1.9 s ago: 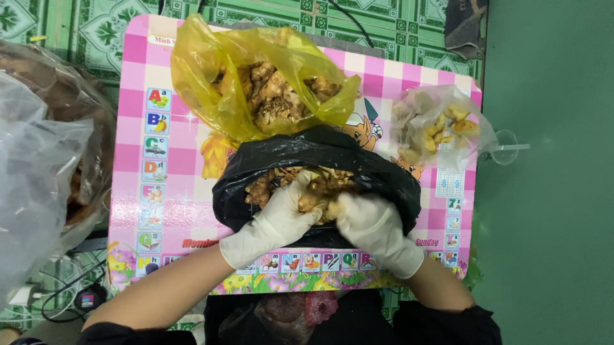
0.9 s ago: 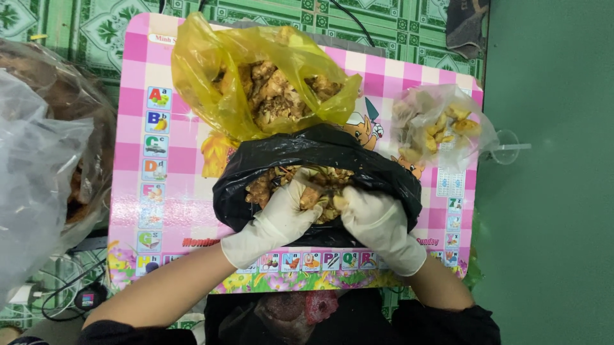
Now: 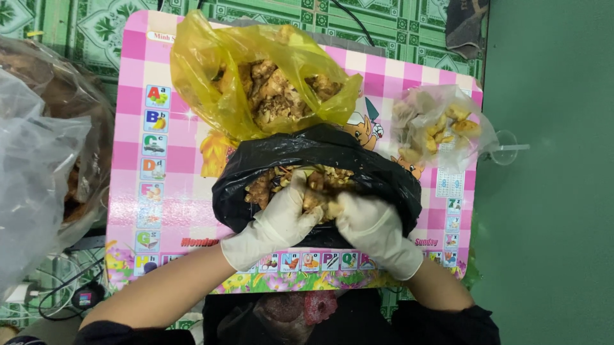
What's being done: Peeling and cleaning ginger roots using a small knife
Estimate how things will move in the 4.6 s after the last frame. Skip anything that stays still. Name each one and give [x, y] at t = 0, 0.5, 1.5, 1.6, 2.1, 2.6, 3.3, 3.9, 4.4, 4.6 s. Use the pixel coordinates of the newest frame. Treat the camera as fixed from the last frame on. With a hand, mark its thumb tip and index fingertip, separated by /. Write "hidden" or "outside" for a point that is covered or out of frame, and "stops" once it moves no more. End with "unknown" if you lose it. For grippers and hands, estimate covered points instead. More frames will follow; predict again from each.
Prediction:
left hand: [316, 206]/[309, 198] [313, 210]/[304, 205] [327, 211]/[323, 192] [328, 212]/[329, 183] [323, 180]/[312, 186] [319, 177]/[309, 187] [327, 197]/[319, 192] [326, 213]/[327, 195] [321, 205]/[317, 192] [324, 205]/[318, 195]
right hand: [339, 217]/[341, 209] [339, 216]/[340, 205] [350, 203]/[352, 202] [353, 203]/[357, 204] [348, 197]/[348, 192] [342, 199]/[342, 193] [340, 203]/[339, 195] [341, 203]/[342, 196] [342, 208]/[341, 196] [339, 215]/[339, 201]

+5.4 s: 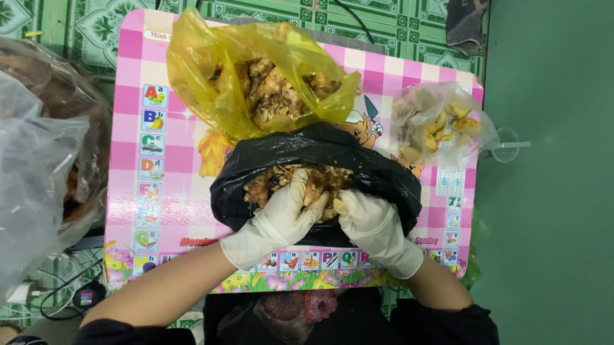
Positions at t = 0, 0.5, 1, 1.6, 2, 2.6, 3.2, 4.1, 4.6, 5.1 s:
knobby ginger root: [313, 192] [312, 193] [313, 202] [318, 204] [311, 209] [318, 207] [309, 207] [307, 207] [319, 211] [319, 201]
small knife: [326, 189] [326, 189] [327, 194] [331, 179] [316, 216] [321, 191] [310, 215] [313, 216] [315, 180] [329, 203]
left hand: [318, 202]/[305, 200] [320, 203]/[320, 184] [319, 222]/[318, 205] [317, 227]/[328, 216] [310, 231]/[314, 226] [316, 227]/[327, 215] [315, 222]/[318, 220] [310, 230]/[316, 221] [319, 232]/[332, 225] [324, 216]/[324, 205]
right hand: [347, 209]/[343, 198] [346, 208]/[344, 201] [354, 197]/[347, 188] [355, 185]/[353, 177] [342, 201]/[345, 201] [344, 182]/[348, 185] [336, 204]/[319, 191] [341, 206]/[327, 193] [345, 191]/[336, 182] [350, 209]/[333, 174]

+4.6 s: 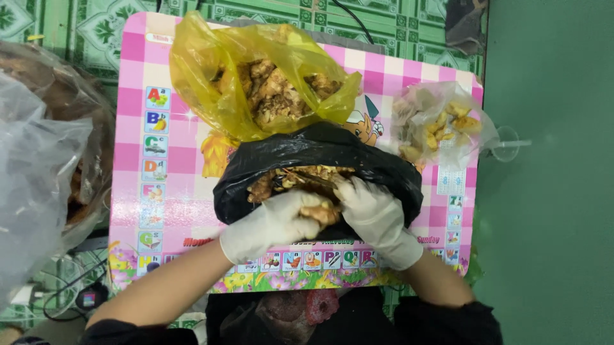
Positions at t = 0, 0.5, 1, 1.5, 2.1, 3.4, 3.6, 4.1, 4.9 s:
knobby ginger root: [320, 211] [321, 201] [319, 212] [317, 201] [317, 201] [332, 195] [332, 197] stops
small knife: [317, 180] [331, 202] hidden hidden hidden [334, 175] [326, 181] [341, 184] [338, 183]
left hand: [321, 231]/[334, 224] [326, 216]/[326, 204] [322, 222]/[328, 208] [330, 215]/[318, 191] [318, 209]/[308, 189] [342, 218]/[333, 194] [342, 218]/[341, 190] [326, 216]/[312, 157] [333, 214]/[324, 194]
right hand: [347, 191]/[337, 182] [351, 208]/[335, 173] [348, 219]/[334, 190] [345, 206]/[343, 179] [332, 201]/[323, 179] [333, 199]/[329, 174] [340, 210]/[334, 191] [352, 208]/[352, 219] [338, 202]/[343, 176]

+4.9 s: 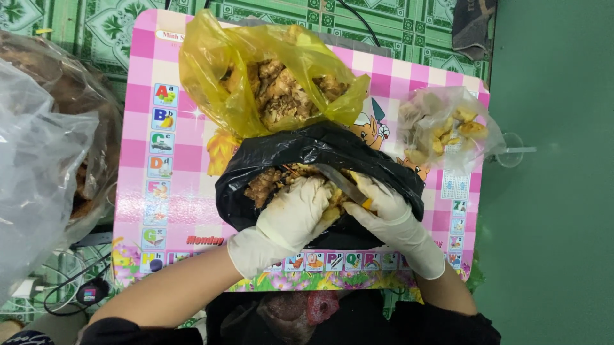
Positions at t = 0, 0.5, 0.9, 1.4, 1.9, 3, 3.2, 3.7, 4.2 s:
knobby ginger root: [332, 199] [330, 196] [323, 189] [320, 195] [317, 195] [320, 205] stops
small knife: [342, 184] [342, 174] [346, 180] [337, 183] [336, 192] [325, 195] [324, 192] stops
left hand: [337, 215]/[329, 195] [348, 214]/[346, 188] [354, 213]/[339, 184] [344, 216]/[341, 188] [342, 215]/[339, 179] [334, 218]/[329, 203] [334, 218]/[323, 208] [338, 222]/[322, 205] [338, 219]/[324, 201]
right hand: [342, 203]/[348, 177] [359, 191]/[352, 173] [356, 204]/[354, 191] [341, 193]/[348, 171] [355, 198]/[350, 176] [341, 205]/[351, 215] [342, 204]/[351, 213] [346, 200]/[353, 206] [345, 203]/[352, 211]

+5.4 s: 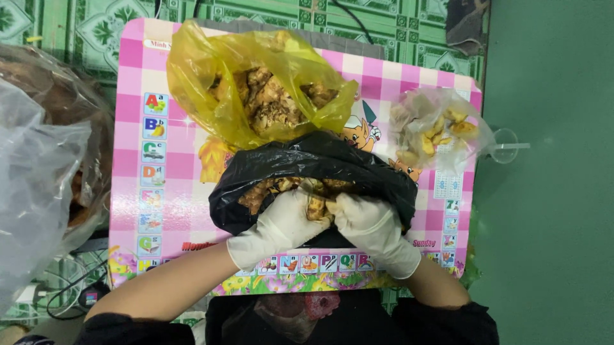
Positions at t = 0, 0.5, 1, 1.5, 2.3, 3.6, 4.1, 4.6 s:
knobby ginger root: [316, 207] [317, 203] [310, 196] [310, 198] [308, 196] [308, 200] stops
small knife: [317, 196] [323, 199] [319, 211] [317, 204] [311, 201] [311, 194] [324, 192] [317, 193]
left hand: [333, 216]/[322, 208] [327, 217]/[322, 198] [328, 214]/[319, 187] [320, 215]/[318, 184] [326, 200]/[320, 181] [332, 212]/[331, 194] [327, 216]/[323, 193] [331, 218]/[334, 195]
right hand: [334, 207]/[342, 213] [336, 217]/[344, 218] [335, 219]/[337, 219] [330, 215]/[336, 220] [331, 206]/[337, 216] [332, 201]/[338, 209] [336, 195]/[341, 204] [335, 199]/[320, 182]

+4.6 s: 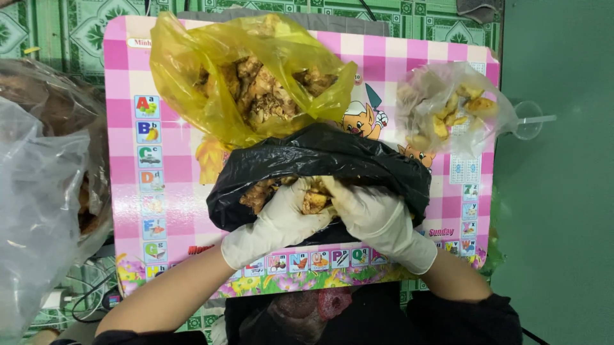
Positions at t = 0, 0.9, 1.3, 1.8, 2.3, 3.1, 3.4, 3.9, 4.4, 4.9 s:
small knife: [320, 193] [317, 192] [316, 204] [313, 196] [343, 192] [343, 195] [337, 194] [336, 193] [337, 195] [329, 192]
left hand: [339, 218]/[340, 193] [336, 217]/[335, 196] [338, 212]/[336, 191] [336, 212]/[336, 196] [342, 226]/[342, 196] [352, 218]/[343, 187] [340, 226]/[337, 200] [331, 217]/[321, 196] [327, 220]/[318, 198] [328, 221]/[318, 203]
right hand: [341, 199]/[324, 180] [338, 201]/[329, 185] [337, 209]/[327, 187] [341, 205]/[331, 189] [351, 195]/[341, 180] [359, 194]/[350, 178] [351, 207]/[348, 203] [348, 202]/[358, 202] [349, 206]/[350, 201] [346, 201]/[352, 202]

